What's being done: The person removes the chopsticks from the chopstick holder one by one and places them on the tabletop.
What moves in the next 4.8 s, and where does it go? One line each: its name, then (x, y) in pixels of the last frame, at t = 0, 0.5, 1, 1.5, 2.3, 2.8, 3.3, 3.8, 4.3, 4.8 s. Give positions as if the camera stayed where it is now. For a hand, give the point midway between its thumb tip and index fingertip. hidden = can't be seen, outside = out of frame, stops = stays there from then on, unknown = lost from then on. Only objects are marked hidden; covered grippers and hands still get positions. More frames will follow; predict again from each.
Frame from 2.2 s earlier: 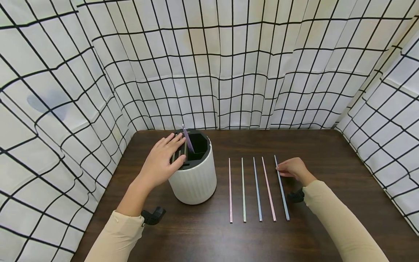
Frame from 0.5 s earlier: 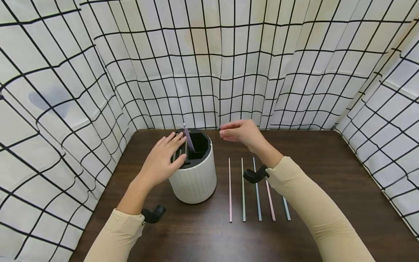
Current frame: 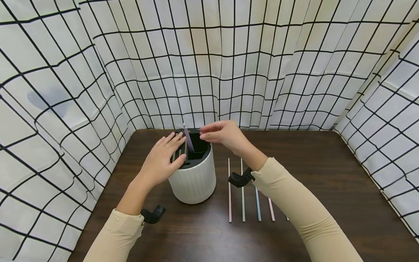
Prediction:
purple chopstick: (189, 141) (189, 140) (191, 135) (199, 120) (261, 102) (289, 128) (300, 153) (297, 174) (295, 183) (295, 186)
right hand: (193, 134) (181, 142) (182, 135) (192, 113) (259, 88) (286, 111) (293, 135) (286, 154) (279, 164) (278, 168)

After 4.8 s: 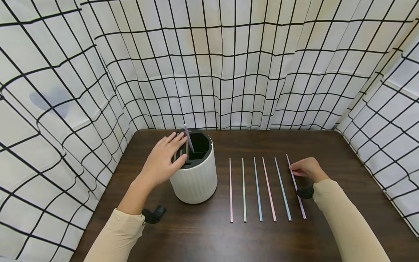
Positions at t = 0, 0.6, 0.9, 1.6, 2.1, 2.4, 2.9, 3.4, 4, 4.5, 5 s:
purple chopstick: (189, 139) (189, 139) (189, 139) (189, 139) (189, 139) (188, 137) (188, 137) (203, 128) (231, 113) (275, 120) (297, 153)
right hand: (280, 168) (269, 154) (249, 144) (205, 136) (185, 140) (181, 141) (182, 139) (194, 126) (227, 106) (271, 104) (290, 131)

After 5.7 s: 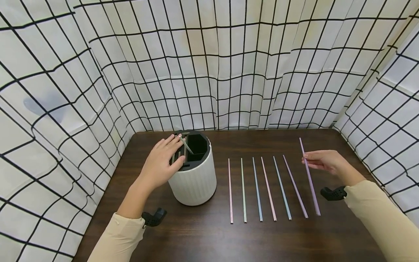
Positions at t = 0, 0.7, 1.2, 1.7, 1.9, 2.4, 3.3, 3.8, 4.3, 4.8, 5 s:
purple chopstick: (309, 176) (310, 184) (306, 187) (302, 180) stops
pale green chopstick: (187, 146) (187, 146) (187, 146) (187, 146) (187, 146) (187, 146) (187, 146) (193, 141) (212, 134) (237, 121) (254, 116)
right hand: (294, 156) (292, 165) (290, 168) (287, 162) (275, 152) (222, 142) (180, 145) (179, 144) (193, 135) (222, 119) (239, 112)

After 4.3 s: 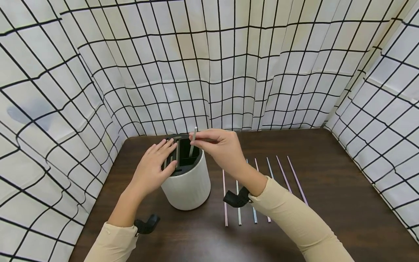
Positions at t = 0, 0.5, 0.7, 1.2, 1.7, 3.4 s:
pale green chopstick: (193, 141) (215, 128) (231, 122) (266, 127) (306, 146) hidden
right hand: (184, 140) (211, 123) (228, 116) (262, 113) (299, 127) unknown

